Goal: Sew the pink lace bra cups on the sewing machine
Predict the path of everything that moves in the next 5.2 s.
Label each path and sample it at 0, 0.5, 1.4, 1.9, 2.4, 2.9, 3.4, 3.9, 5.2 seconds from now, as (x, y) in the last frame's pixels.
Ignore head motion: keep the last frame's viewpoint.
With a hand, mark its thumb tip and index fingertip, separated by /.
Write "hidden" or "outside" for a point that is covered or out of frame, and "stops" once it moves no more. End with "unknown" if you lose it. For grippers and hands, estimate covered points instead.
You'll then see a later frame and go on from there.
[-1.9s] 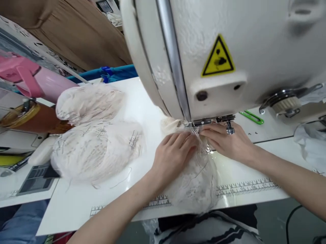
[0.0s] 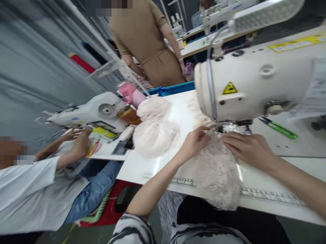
pink lace bra cup: (216, 169) (216, 177) (204, 158) (202, 152) (205, 155) (201, 153) (201, 153) (201, 153) hidden
pink lace bra cup: hidden hidden (212, 176) (212, 180) (253, 222) (211, 190) (147, 144) (143, 139) hidden
left hand: (211, 136)/(212, 130) (210, 140)/(216, 131) (193, 138)/(201, 135) (197, 138)/(204, 133) (208, 139)/(216, 136) (218, 173)/(220, 178) (159, 129)/(165, 130) (175, 133)/(179, 133) unknown
right hand: (229, 143)/(222, 141) (221, 152)/(213, 145) (232, 155)/(220, 156) (229, 171)/(226, 173) (262, 202)/(278, 205) (232, 165)/(220, 151) (217, 168)/(209, 160) (225, 148)/(214, 144) unknown

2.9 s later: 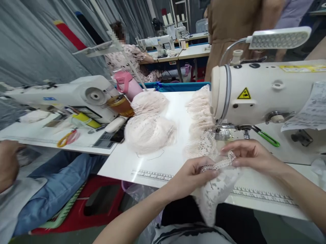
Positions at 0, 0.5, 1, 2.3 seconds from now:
pink lace bra cup: (215, 186) (146, 138) (141, 132) hidden
left hand: (221, 171)/(220, 176) (161, 124)/(166, 126) (177, 131)/(180, 131) unknown
right hand: (232, 164)/(222, 151) (217, 168)/(207, 160) (223, 150)/(213, 145) unknown

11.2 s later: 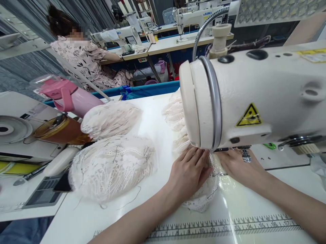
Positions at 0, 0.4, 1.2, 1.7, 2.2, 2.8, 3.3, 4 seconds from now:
pink lace bra cup: (201, 184) (202, 185) (198, 171) (201, 165) (198, 160) (198, 160) (201, 160) (201, 159)
left hand: (211, 168)/(210, 152) (212, 170)/(209, 153) (200, 220)/(201, 212) (211, 191)/(206, 173) (216, 181)/(208, 182) (202, 174)/(204, 179) (205, 180)/(210, 171) (208, 175)/(214, 165)
right hand: (232, 156)/(212, 151) (233, 156)/(214, 149) (227, 171)/(216, 176) (220, 175)/(217, 178) (219, 173)/(216, 173) (218, 172)/(213, 175) (220, 169)/(212, 171) (223, 159)/(216, 161)

